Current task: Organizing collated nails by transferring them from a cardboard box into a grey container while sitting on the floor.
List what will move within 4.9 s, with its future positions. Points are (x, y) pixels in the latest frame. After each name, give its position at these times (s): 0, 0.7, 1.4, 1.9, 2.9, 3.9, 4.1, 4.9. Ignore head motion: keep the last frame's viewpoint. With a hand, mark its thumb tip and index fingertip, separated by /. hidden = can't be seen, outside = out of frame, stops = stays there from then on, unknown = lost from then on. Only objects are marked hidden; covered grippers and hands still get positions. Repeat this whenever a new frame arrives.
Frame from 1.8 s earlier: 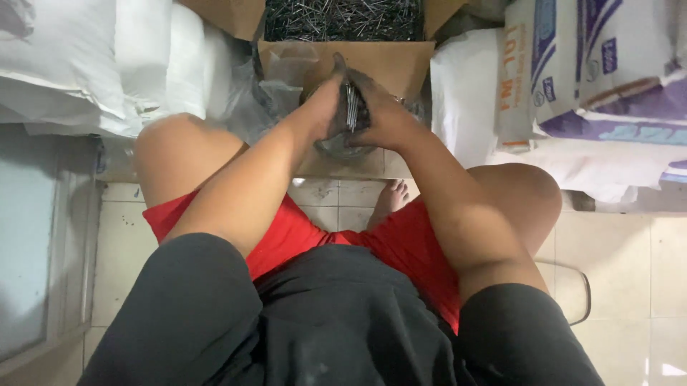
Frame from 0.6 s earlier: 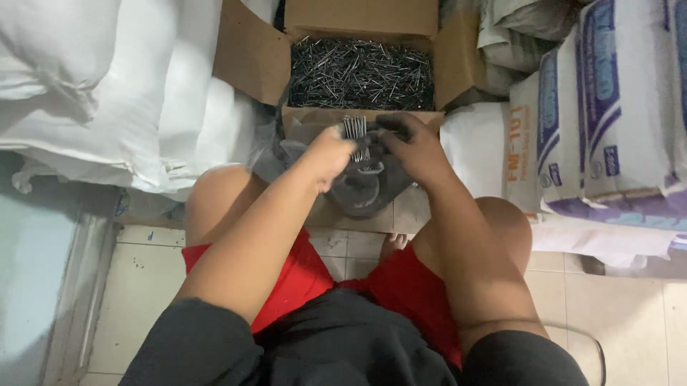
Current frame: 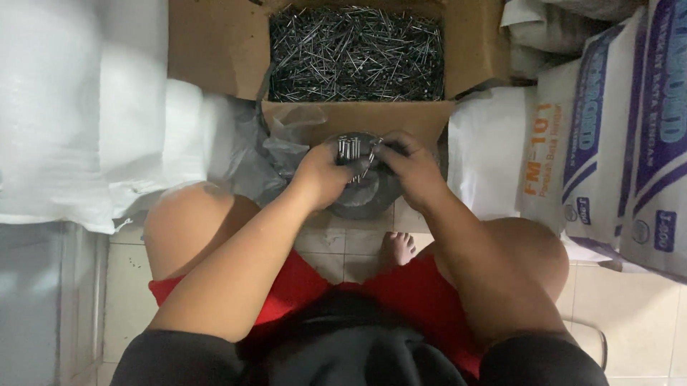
bunch of steel nails: (350, 153) (347, 155) (351, 163) (345, 163) (313, 163) (341, 158) (340, 163) (345, 134)
left hand: (366, 165)/(361, 162) (356, 161)/(358, 158) (369, 167)/(356, 165) (358, 168)/(358, 162) (314, 151)/(324, 160) (346, 157)/(346, 167) (346, 167)/(341, 173) (338, 92)/(348, 134)
right hand: (375, 146)/(375, 143) (412, 140)/(408, 144) (390, 154)/(382, 152) (389, 161)/(392, 158) (369, 144)/(372, 137) (360, 180)/(366, 164) (357, 192)/(369, 172) (375, 218)/(397, 142)

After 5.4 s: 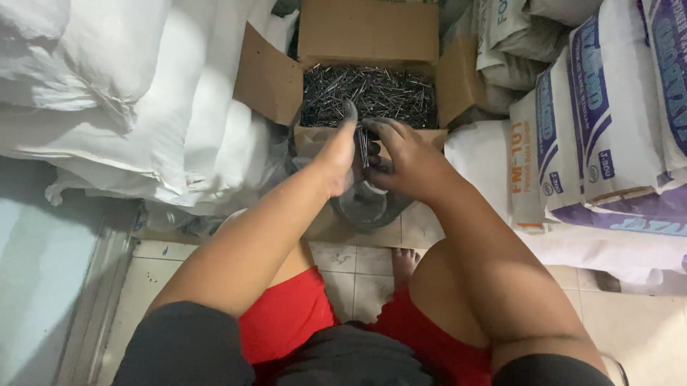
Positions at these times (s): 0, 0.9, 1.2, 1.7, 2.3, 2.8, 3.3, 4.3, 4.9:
bunch of steel nails: (363, 146) (377, 133) (372, 130) (376, 126) (372, 121) (374, 125) (365, 124) (353, 119) (356, 134)
left hand: (352, 103)/(384, 129) (385, 142)/(393, 133) (383, 132)/(387, 124) (382, 134)/(385, 133) (381, 125)/(384, 121) (389, 129)/(362, 116) (368, 111)/(375, 115) (351, 78)/(369, 98) (370, 115)/(365, 130)
right hand: (371, 177)/(371, 128) (392, 124)/(391, 115) (425, 100)/(422, 94) (390, 114)/(390, 112) (425, 96)/(411, 104) (394, 110)/(393, 109) (424, 83)/(405, 93) (366, 134)/(377, 97) (389, 141)/(386, 147)

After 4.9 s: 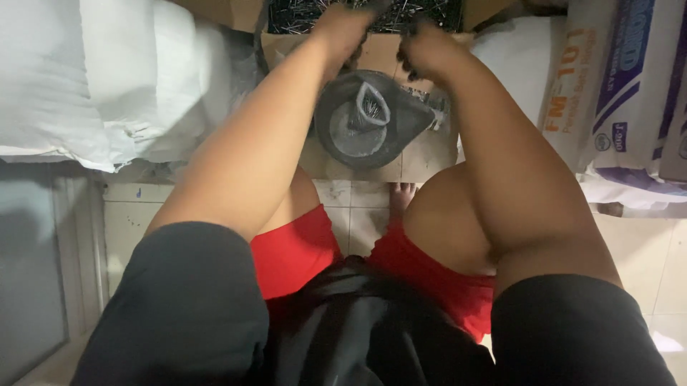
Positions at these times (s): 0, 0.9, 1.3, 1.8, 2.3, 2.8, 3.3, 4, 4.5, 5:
bunch of steel nails: (360, 38) hidden hidden hidden hidden hidden hidden (379, 57) (339, 98) (334, 128)
left hand: (380, 6)/(372, 29) (354, 87)/(346, 81) (357, 83)/(355, 77) (356, 82)/(348, 81) (359, 82)/(347, 83) (350, 93)/(345, 90) (345, 101)/(336, 101) (362, 66)/(361, 81) (325, 118)/(354, 104) (341, 134)/(353, 115)
right hand: (404, 44)/(399, 53) (359, 94)/(385, 78) (371, 92)/(384, 78) (363, 101)/(369, 104) (379, 112)/(394, 101) (381, 95)/(383, 97) (377, 104)/(381, 99) (417, 103)/(428, 54) (440, 126)/(449, 94) (429, 129)/(441, 103)

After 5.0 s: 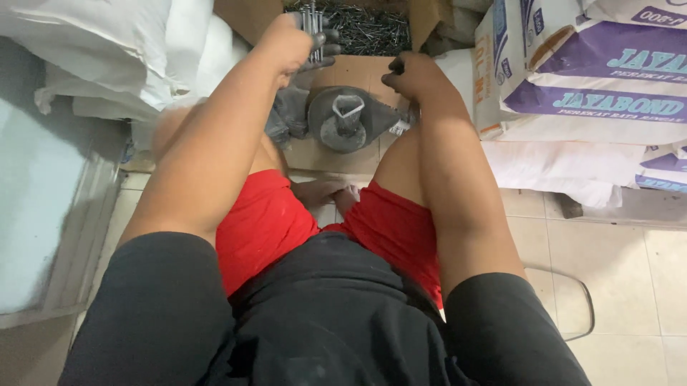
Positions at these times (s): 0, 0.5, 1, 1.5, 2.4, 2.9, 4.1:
bunch of steel nails: (312, 34) (311, 69) (313, 90) (294, 68) (322, 114) (326, 132) (319, 99)
left hand: (317, 37)/(325, 27) (321, 67)/(325, 54) (322, 96)/(326, 78) (311, 70)/(311, 67) (332, 119)/(329, 115) (332, 134)/(333, 133) (328, 98)/(329, 108)
right hand: (387, 81)/(396, 68) (382, 42)/(388, 24) (380, 65)/(379, 55) (315, 32)/(311, 33) (354, 108)/(358, 105) (342, 113)/(346, 113) (362, 106)/(363, 94)

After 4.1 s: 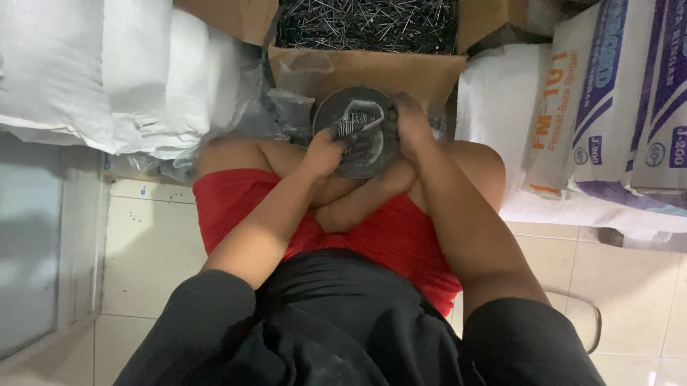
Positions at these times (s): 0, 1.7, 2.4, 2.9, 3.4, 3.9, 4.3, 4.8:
bunch of steel nails: (345, 133) (341, 120) (336, 115) (338, 117) (338, 119) (334, 140) (336, 147) (331, 153)
left hand: (356, 132)/(356, 146) (346, 125)/(338, 128) (338, 113)/(338, 126) (340, 115)/(339, 126) (338, 117)/(336, 128) (329, 127)/(340, 130) (338, 132)/(346, 133) (336, 136)/(341, 139)
right hand: (391, 117)/(393, 98) (377, 99)/(380, 100) (362, 123)/(372, 110) (380, 124)/(391, 113) (370, 122)/(376, 116) (352, 148)/(359, 99) (331, 172)/(337, 114) (330, 176)/(329, 124)

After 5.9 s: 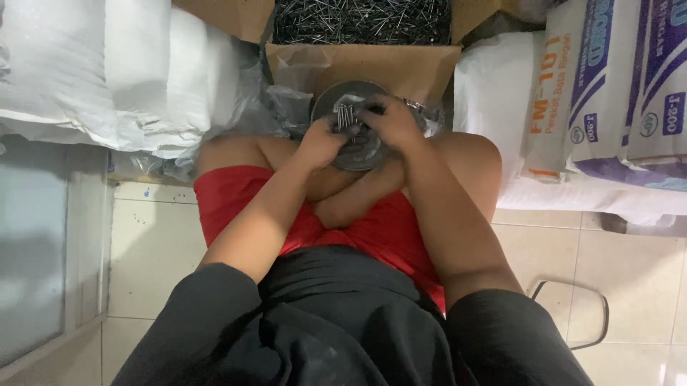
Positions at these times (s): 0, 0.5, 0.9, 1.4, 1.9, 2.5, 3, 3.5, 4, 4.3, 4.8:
bunch of steel nails: (345, 118) (342, 120) (340, 117) (342, 122) (318, 108) (337, 103) (335, 102) (335, 103) (341, 105) (332, 106) (335, 108)
left hand: (359, 127)/(354, 132) (357, 131)/(344, 127) (342, 131)/(339, 126) (346, 129)/(343, 129) (321, 120)/(320, 120) (339, 114)/(330, 116) (335, 102)/(333, 109) (338, 108)/(333, 112) (341, 109)/(335, 111) (337, 110)/(332, 112) (334, 118)/(338, 120)
right hand: (360, 114)/(364, 106) (360, 114)/(363, 104) (380, 98)/(377, 92) (352, 109)/(360, 102) (386, 80)/(377, 75) (365, 102)/(373, 80) (359, 121)/(368, 109) (374, 112)/(382, 106) (373, 103)/(377, 100) (373, 98)/(380, 92) (350, 106)/(357, 99)

